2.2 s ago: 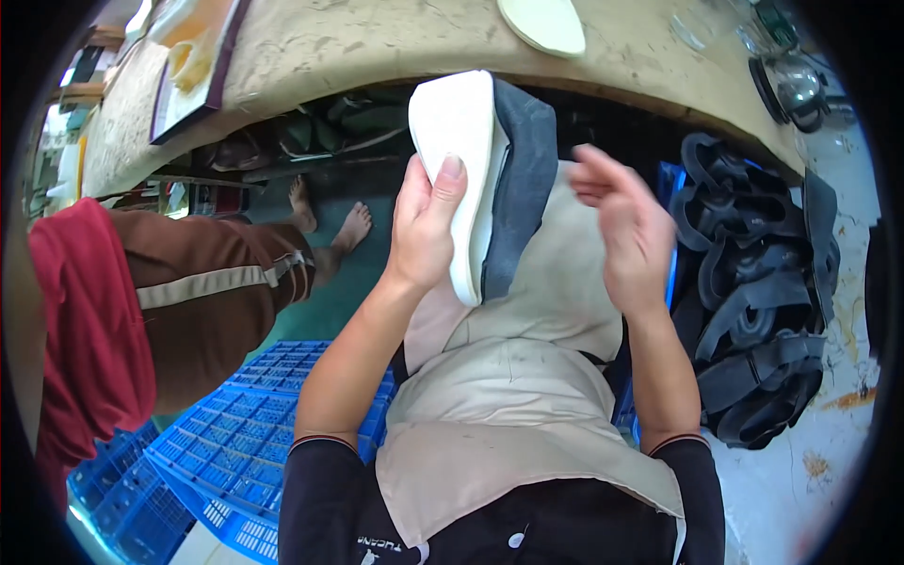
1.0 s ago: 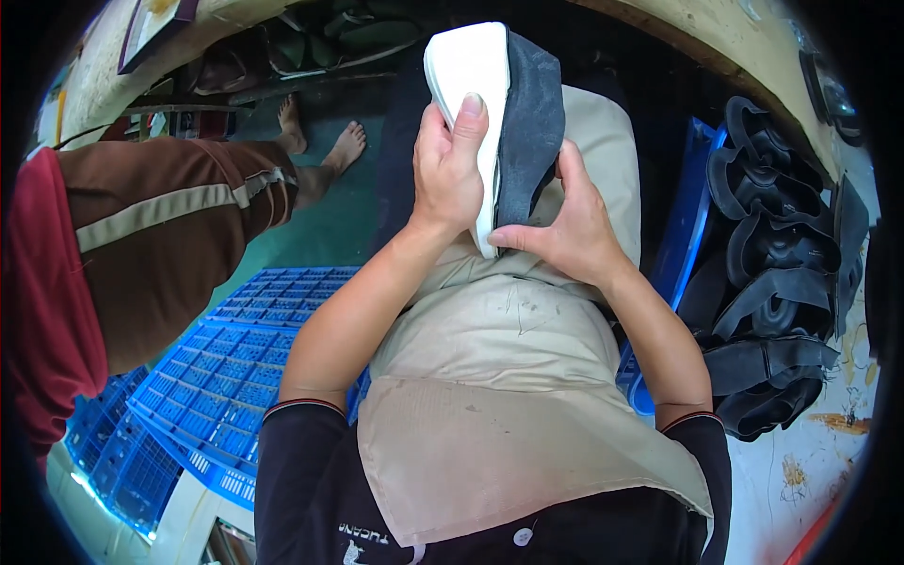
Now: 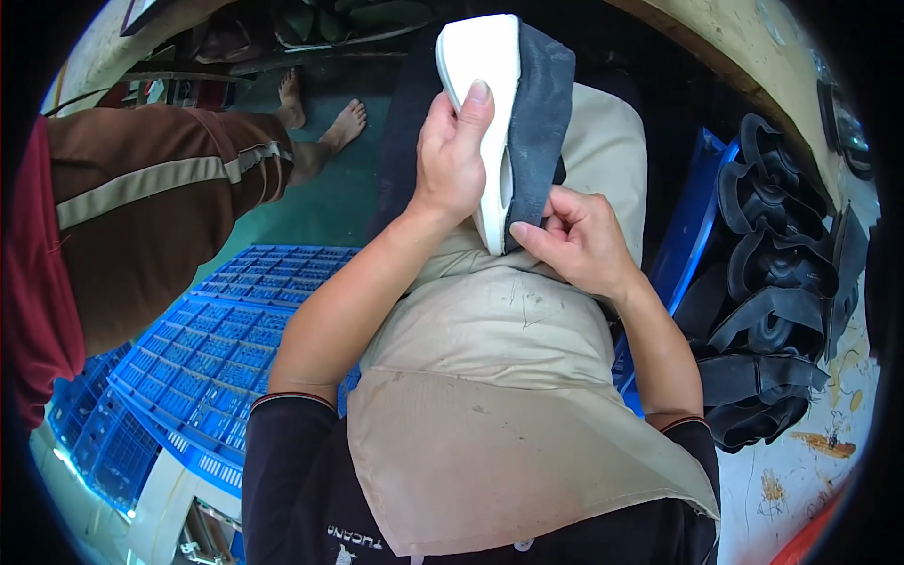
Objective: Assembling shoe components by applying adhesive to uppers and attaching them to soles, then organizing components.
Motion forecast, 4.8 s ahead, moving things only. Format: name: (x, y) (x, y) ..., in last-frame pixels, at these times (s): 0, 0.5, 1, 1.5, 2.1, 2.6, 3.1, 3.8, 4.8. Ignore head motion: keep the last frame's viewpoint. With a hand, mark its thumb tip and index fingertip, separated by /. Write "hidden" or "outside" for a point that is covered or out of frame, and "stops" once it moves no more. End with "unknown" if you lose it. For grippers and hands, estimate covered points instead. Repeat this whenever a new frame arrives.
black sandal with white sole: (506, 124) (497, 124) (481, 95) (570, 26) (529, 63) (492, 108) (523, 90) (524, 97) (511, 137)
clear plastic bottle with needle nozzle: (773, 24) (773, 24) (773, 24) (773, 24) (773, 24) hidden (718, 138) (692, 175) (676, 167)
left hand: (471, 89)/(488, 103) (476, 104)/(481, 108) (449, 80)/(471, 79) outside (525, 52)/outside (505, 110)/outside (534, 93)/(530, 1) (537, 130)/(534, 4) (516, 156)/(540, 53)
right hand: (520, 232)/(530, 236) (507, 226)/(515, 235) (498, 204)/(514, 205) (634, 42)/outside unknown

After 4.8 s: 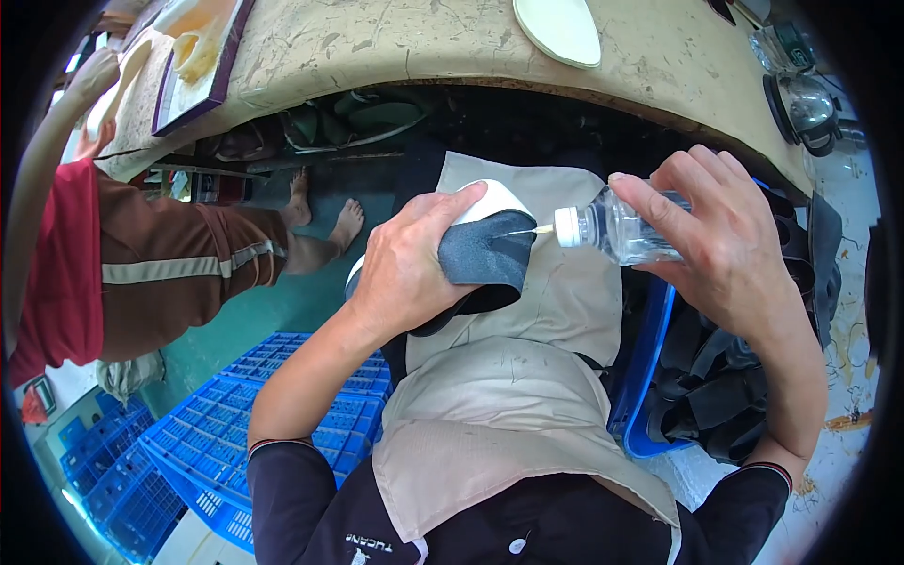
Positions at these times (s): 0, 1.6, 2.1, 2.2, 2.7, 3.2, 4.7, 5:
black sandal with white sole: (466, 257) (510, 281) (499, 206) (489, 214) (465, 235) (487, 235) (506, 248) (520, 255)
clear plastic bottle with needle nozzle: (631, 226) hidden (719, 50) stops
left hand: (474, 267)/(477, 192) (552, 270)/(493, 150) (492, 214)/(458, 144) (470, 217)/(444, 149) (434, 230)/(430, 167) (466, 211)/(460, 179) (476, 208)/(469, 170) (512, 286)/(491, 203)

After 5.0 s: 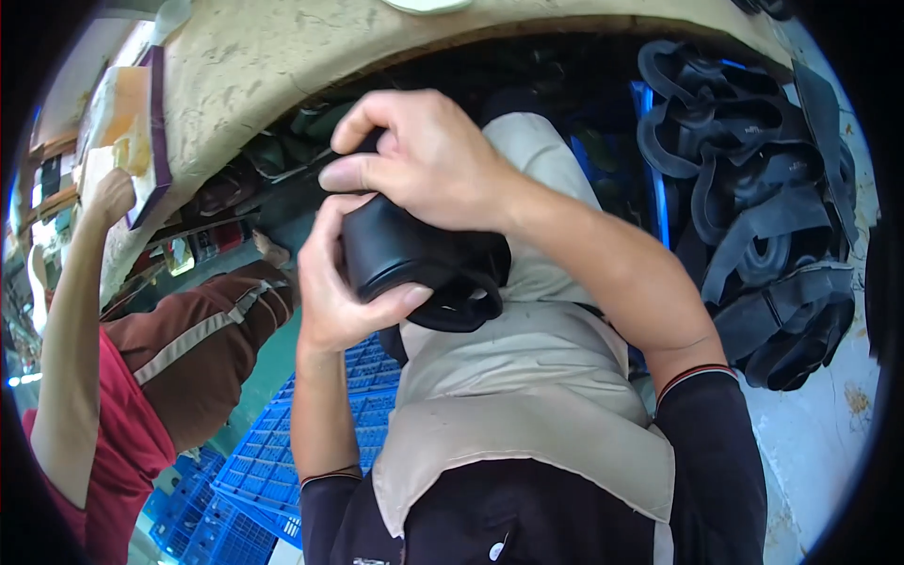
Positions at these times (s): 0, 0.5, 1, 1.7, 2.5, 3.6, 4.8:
black sandal with white sole: (421, 254) (405, 262) (388, 275) (369, 299) (311, 208) (380, 264) (410, 248)
left hand: (419, 290)/(379, 211) (393, 281)/(365, 227) (353, 244)/(352, 238) (331, 284)/(319, 271) (314, 343)/(283, 288) (325, 209)/(311, 194) (353, 193)/(385, 194)
right hand: (348, 169)/(365, 171) (363, 187)/(381, 199) (404, 295)/(356, 195) (390, 328)/(352, 257) (320, 174)/(306, 96) (359, 192)/(342, 176) (348, 160)/(389, 183)

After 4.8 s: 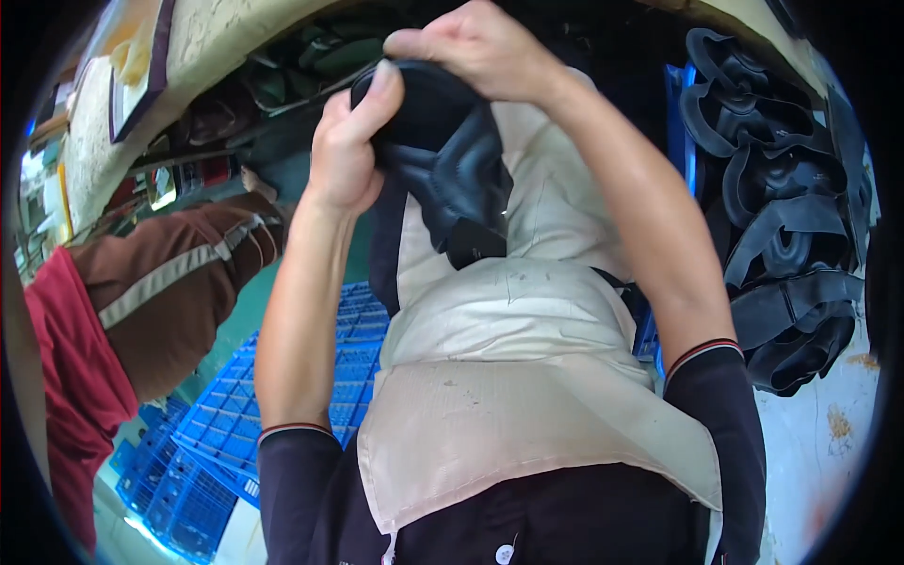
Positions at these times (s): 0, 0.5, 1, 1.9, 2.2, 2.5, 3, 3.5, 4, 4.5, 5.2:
black sandal with white sole: (444, 155) (436, 162) (428, 166) (371, 195) (379, 214) (374, 219) (352, 243) (328, 249) (398, 211) (396, 208) (500, 143)
left hand: (392, 80)/(426, 91) (353, 91)/(409, 94) (324, 110)/(392, 100) (292, 138)/(351, 132) (293, 167)/(350, 155) (280, 185)/(329, 159) (261, 234)/(305, 204) (238, 257)/(295, 219) (292, 232)/(417, 164) (321, 214)/(398, 154) (457, 136)/(471, 135)
right hand: (394, 44)/(431, 83) (412, 61)/(439, 100) (419, 84)/(438, 119) (435, 245)/(460, 235) (472, 264)/(478, 250) (451, 244)/(465, 227) (359, 207)/(404, 221) (321, 182)/(364, 208) (392, 153)/(373, 145) (385, 228)/(350, 168) (501, 93)/(497, 89)

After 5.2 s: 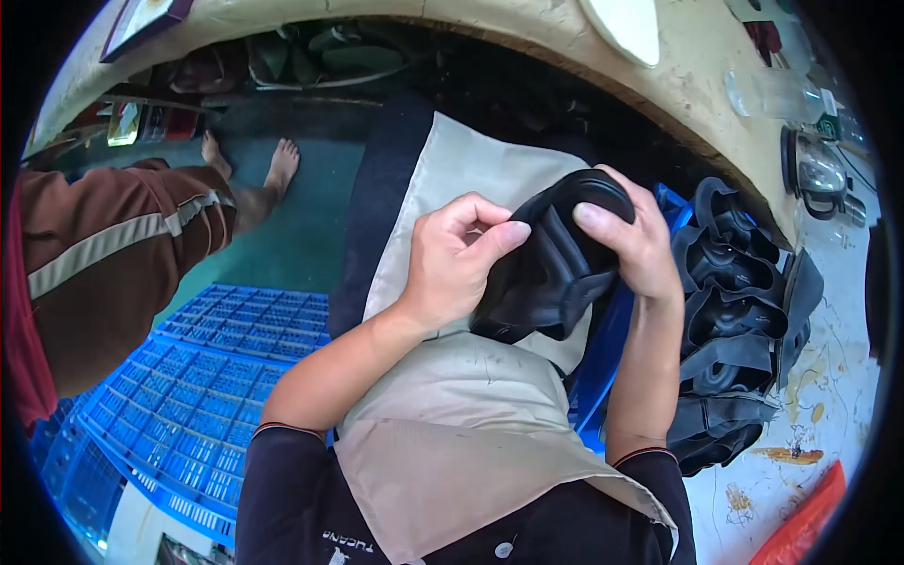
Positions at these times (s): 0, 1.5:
black sandal with white sole: (554, 257) (521, 261)
left hand: (511, 230)/(519, 230) (557, 142)/(535, 183)
right hand: (582, 216)/(572, 203) (542, 212)/(528, 192)

